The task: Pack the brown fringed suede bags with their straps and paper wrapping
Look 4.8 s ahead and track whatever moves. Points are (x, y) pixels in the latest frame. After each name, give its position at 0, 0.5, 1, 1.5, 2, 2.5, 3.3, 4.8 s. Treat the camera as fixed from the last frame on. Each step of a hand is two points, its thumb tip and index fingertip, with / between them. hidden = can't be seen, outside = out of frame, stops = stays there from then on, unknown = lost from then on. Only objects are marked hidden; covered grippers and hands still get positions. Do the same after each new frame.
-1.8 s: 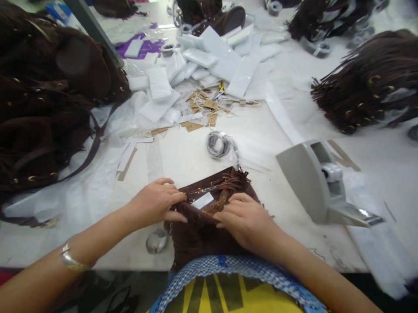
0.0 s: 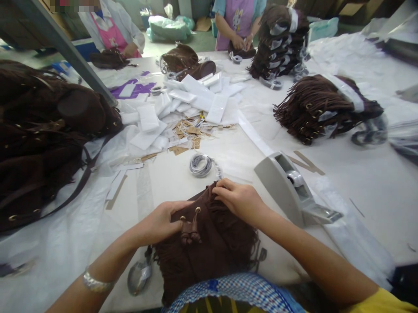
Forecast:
brown fringed suede bag: (205, 241) (204, 241) (198, 242) (202, 249) (202, 249) (205, 249) (202, 244) (202, 236)
coiled strap in white wrapping: (201, 165) (201, 165) (201, 165) (201, 165) (201, 165) (201, 165) (201, 165) (207, 210)
left hand: (188, 225)/(204, 209) (194, 227)/(205, 209) (197, 240)/(205, 215) (214, 205)/(218, 193) (216, 196)/(217, 195) (209, 200)/(209, 200) unknown
right hand: (218, 197)/(213, 193) (222, 191)/(219, 191) (210, 243)/(198, 238) (223, 267)/(209, 266) (218, 229)/(208, 221) (243, 268)/(234, 255) (230, 240)/(216, 219) (204, 205)/(199, 205)

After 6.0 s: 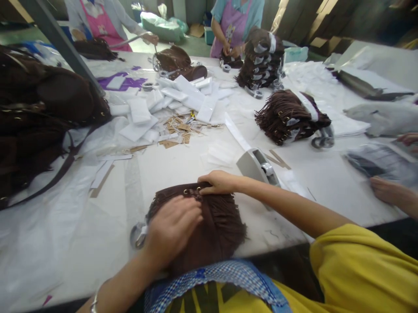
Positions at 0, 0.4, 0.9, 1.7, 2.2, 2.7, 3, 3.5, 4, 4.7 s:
brown fringed suede bag: (199, 224) (196, 232) (194, 231) (195, 229) (195, 228) (195, 228) (195, 227) (195, 231) stops
left hand: (196, 219)/(203, 208) (215, 269)/(225, 248) (208, 242)/(206, 220) unknown
right hand: (200, 195)/(201, 189) (190, 196)/(195, 188) (229, 246)/(226, 232) (249, 217)/(245, 205) (230, 234)/(226, 226) (243, 215)/(249, 214) (241, 212)/(248, 211) (236, 219)/(233, 208) (252, 210)/(256, 209) (251, 198)/(254, 198)

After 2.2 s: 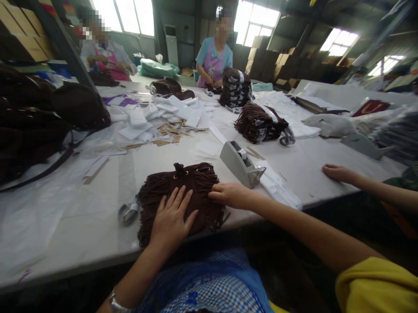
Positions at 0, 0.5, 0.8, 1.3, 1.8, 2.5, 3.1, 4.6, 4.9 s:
left hand: (194, 211)/(192, 191) (194, 210)/(192, 191) (194, 210)/(191, 191) (194, 210)/(192, 191) (194, 210)/(191, 192) (194, 210)/(191, 192) (193, 210)/(191, 191) (194, 216)/(201, 197) (193, 209)/(191, 192)
right hand: (213, 203)/(210, 199) (224, 190)/(230, 189) (223, 188)/(230, 189) (217, 187)/(215, 180) (232, 186)/(236, 186) (231, 178)/(233, 178) (204, 168)/(205, 169) (225, 168)/(222, 171) (198, 197)/(191, 185)

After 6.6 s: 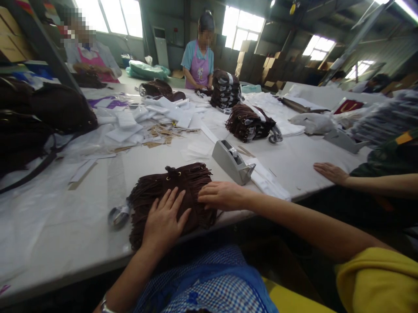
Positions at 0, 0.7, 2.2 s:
left hand: (188, 209)/(186, 191) (153, 217)/(155, 204) (121, 209)/(135, 203)
right hand: (209, 205)/(202, 198) (174, 212)/(167, 192) (176, 210)/(170, 195)

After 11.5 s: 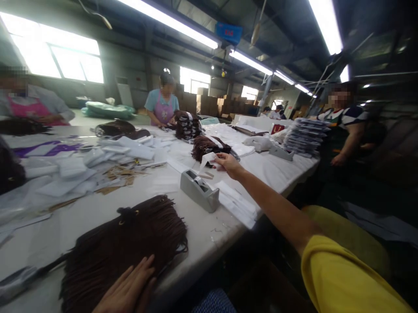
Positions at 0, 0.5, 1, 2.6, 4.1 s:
brown fringed suede bag: (124, 256) (127, 250) (121, 253) (110, 255) (142, 228)
white tissue paper strip: (208, 162) (162, 228) (154, 228) (147, 246) (152, 227)
left hand: (153, 287)/(155, 265) (141, 261)/(142, 234) (140, 275)/(156, 264) (140, 284)/(154, 266) (157, 166)/(156, 168)
right hand: (212, 159)/(212, 157) (154, 263)/(145, 245) (139, 236)/(130, 247) (92, 191)/(106, 206) outside/(20, 303)

